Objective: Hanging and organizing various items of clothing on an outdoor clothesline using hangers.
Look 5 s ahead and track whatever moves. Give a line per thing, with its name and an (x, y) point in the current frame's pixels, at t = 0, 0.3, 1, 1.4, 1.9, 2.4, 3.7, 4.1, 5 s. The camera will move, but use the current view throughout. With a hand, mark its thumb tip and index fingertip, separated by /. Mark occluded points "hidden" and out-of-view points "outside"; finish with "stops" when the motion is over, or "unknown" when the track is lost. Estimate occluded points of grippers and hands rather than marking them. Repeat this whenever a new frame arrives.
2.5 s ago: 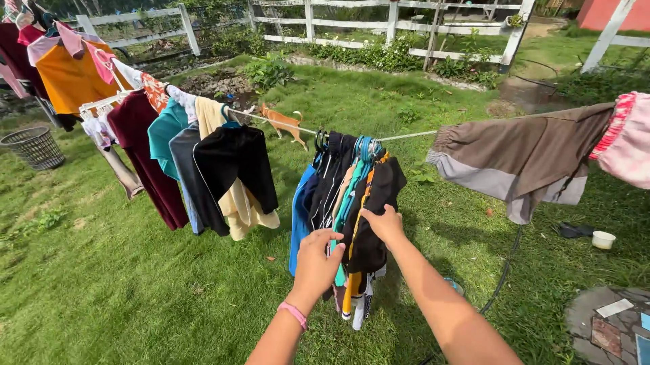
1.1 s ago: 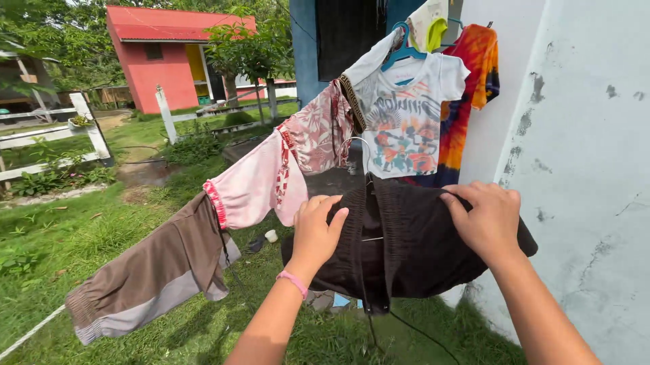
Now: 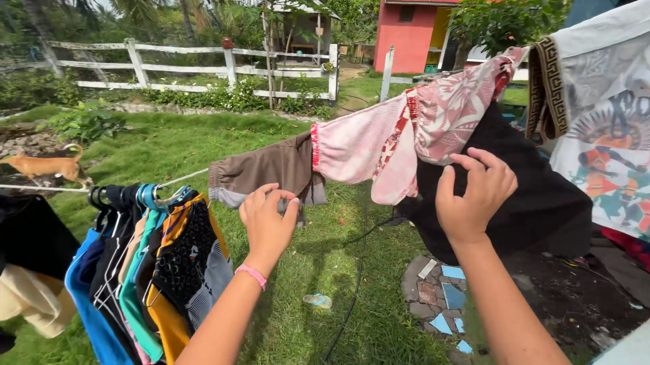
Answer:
black and white jersey on wire hanger: (201, 264) (201, 264) (165, 285) (139, 279) (196, 262) (400, 263) (128, 223) stops
yellow and purple jersey on hanger: (171, 309) (171, 309) (171, 309) (171, 309) (171, 309) (171, 309) (183, 277) (198, 274) (227, 278)
left hand: (295, 203)/(290, 200) (190, 238)/(188, 238) (147, 242)/(150, 238) (193, 224)/(189, 200) (268, 212)/(267, 194) (319, 207)/(318, 199) (145, 274)/(145, 261) (161, 270)/(157, 254) (159, 268)/(157, 252)
right hand: (448, 168)/(455, 161) (238, 251)/(237, 243) (193, 254)/(197, 245) (230, 241)/(226, 233) (359, 228)/(347, 222) (479, 150)/(467, 145) (195, 240)/(194, 233) (233, 227)/(230, 215) (239, 247)/(246, 237)

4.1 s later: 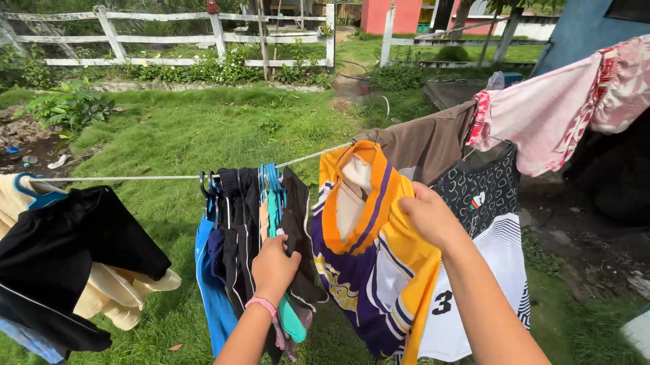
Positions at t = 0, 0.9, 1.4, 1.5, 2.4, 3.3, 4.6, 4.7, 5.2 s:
yellow and purple jersey on hanger: (371, 253) (359, 256) (365, 209) (365, 209) (365, 209) hidden hidden hidden hidden
bright blue shorts on black hanger: (210, 284) (210, 284) (210, 284) (210, 284) (228, 245) (64, 242) (75, 304) (72, 331) outside
navy purple shorts on black hanger: (217, 259) (217, 259) (217, 259) (217, 259) (240, 224) (126, 238) hidden hidden outside
black white-trimmed shorts on wire hanger: (232, 259) (232, 259) (232, 259) (232, 259) (232, 259) (125, 250) hidden hidden hidden
left hand: (296, 253)/(285, 238) (295, 251)/(286, 235) (259, 253)/(253, 242) (256, 250)/(246, 239) (234, 218)/(227, 229) (95, 222)/(95, 239) (92, 242)/(89, 240) (83, 257)/(82, 277) outside
right hand: (400, 203)/(388, 191) (371, 223)/(370, 213) (284, 217)/(285, 203) (271, 223)/(268, 210) (226, 237)/(244, 203) (125, 220)/(138, 207) (111, 284)/(116, 287) (97, 306)/(101, 308) outside

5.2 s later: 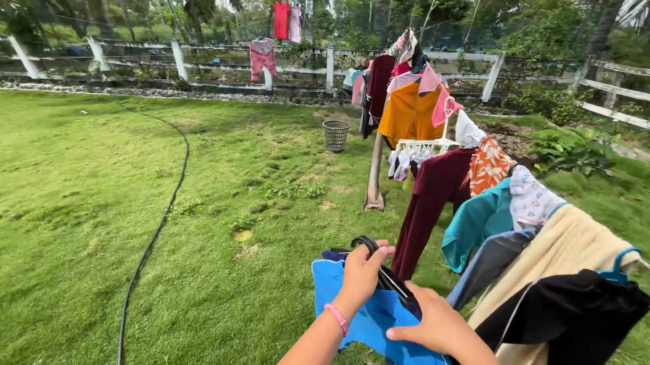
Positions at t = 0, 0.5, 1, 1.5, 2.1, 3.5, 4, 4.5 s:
bright blue shorts on black hanger: (371, 314) (267, 191) (260, 133) (262, 109) (260, 89) (234, 72) (227, 63) (215, 63)
navy purple shorts on black hanger: (337, 255) (251, 155) (259, 155) (286, 100) (278, 83) (244, 68) (235, 61) (223, 61)
left hand: (383, 249)/(387, 244) (286, 161)/(280, 141) (263, 110)/(252, 96) (255, 97)/(250, 84) (251, 80)/(251, 73) (227, 66)/(227, 62) (228, 56)/(225, 54) (214, 51)/(217, 54)
right hand: (391, 331)/(406, 281) (318, 191)/(324, 176) (282, 131)/(292, 125) (279, 104)/(285, 98) (272, 86)/(276, 81) (240, 70)/(242, 68) (233, 64)/(234, 61) (220, 62)/(222, 60)

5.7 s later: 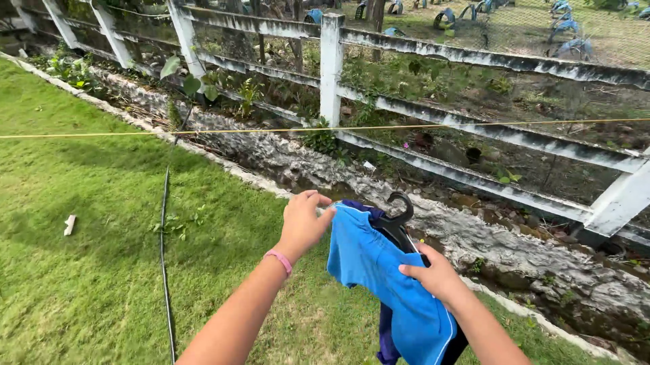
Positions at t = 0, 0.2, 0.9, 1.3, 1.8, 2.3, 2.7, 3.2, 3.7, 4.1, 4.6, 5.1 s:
bright blue shorts on black hanger: (386, 274) (371, 237) (333, 172) (325, 200) (313, 184) (285, 194) (246, 186) (236, 195) stops
navy purple shorts on black hanger: (388, 330) (363, 274) (331, 153) (331, 191) (335, 201) (329, 187) (324, 189) (312, 189) (277, 188) (261, 189) (272, 199) (258, 184)
black white-trimmed shorts on wire hanger: (455, 345) (412, 292) (357, 203) (344, 198) (346, 207) (342, 199) (333, 204) (334, 197) (331, 201) (323, 208) (319, 203) (319, 203)
left hand: (333, 213)/(327, 203) (323, 173)/(317, 160) (304, 148)/(304, 144) (308, 187)/(311, 187) (303, 183)/(310, 176) (286, 193)/(286, 190) (243, 190)/(240, 184) (291, 181)/(289, 162) (270, 198)/(274, 198) (265, 185)/(268, 180) (268, 199)/(271, 192) (296, 238)/(309, 226)
right hand: (401, 266)/(406, 243) (388, 225)/(393, 210) (342, 179)/(350, 171) (343, 212)/(354, 202) (318, 212)/(324, 208) (328, 205)/(340, 198) (330, 203)/(338, 199) (307, 202)/(313, 201) (330, 206)/(342, 203) (321, 213)/(323, 214) (347, 233)/(349, 236) (330, 348)/(333, 350)

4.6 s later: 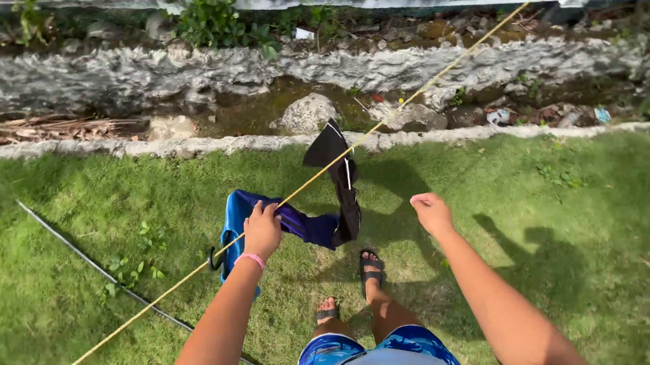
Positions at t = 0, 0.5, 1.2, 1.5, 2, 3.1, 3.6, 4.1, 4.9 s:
navy purple shorts on black hanger: (295, 221) (288, 241) hidden hidden hidden hidden hidden hidden hidden
left hand: (279, 218)/(273, 204) (395, 276)/(403, 250) outside outside outside unknown
right hand: (411, 199)/(411, 198) (497, 350)/(494, 344) outside outside unknown

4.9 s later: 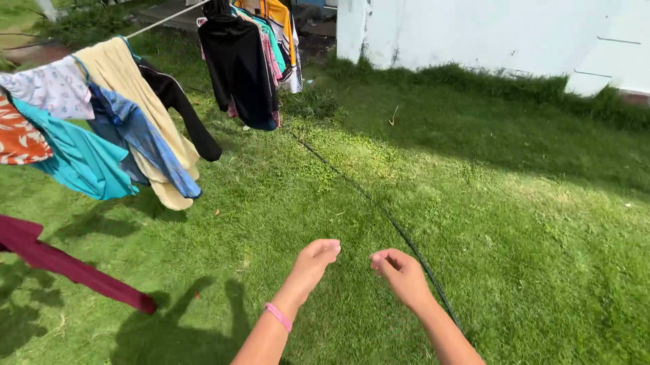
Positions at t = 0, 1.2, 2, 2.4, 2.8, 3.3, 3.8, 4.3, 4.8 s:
bunch of blue hangers with small garments: hidden (265, 16) (264, 21) (270, 3) (284, 4) (287, 23) (285, 47) (273, 52) (271, 47)
left hand: (337, 251)/(340, 246) (259, 44)/(260, 45) (249, 32)/(248, 34) (251, 27)/(250, 29) outside (281, 2)/(286, 14) (263, 35)/(272, 48) (243, 38)/(251, 50) (248, 36)/(243, 40)
right hand: (378, 258)/(375, 260) (273, 30)/(271, 30) (245, 18)/(245, 20) outside (272, 14)/(269, 16) (278, 42)/(278, 43) (281, 51)/(284, 59) (237, 27)/(238, 25) (259, 18)/(256, 18)

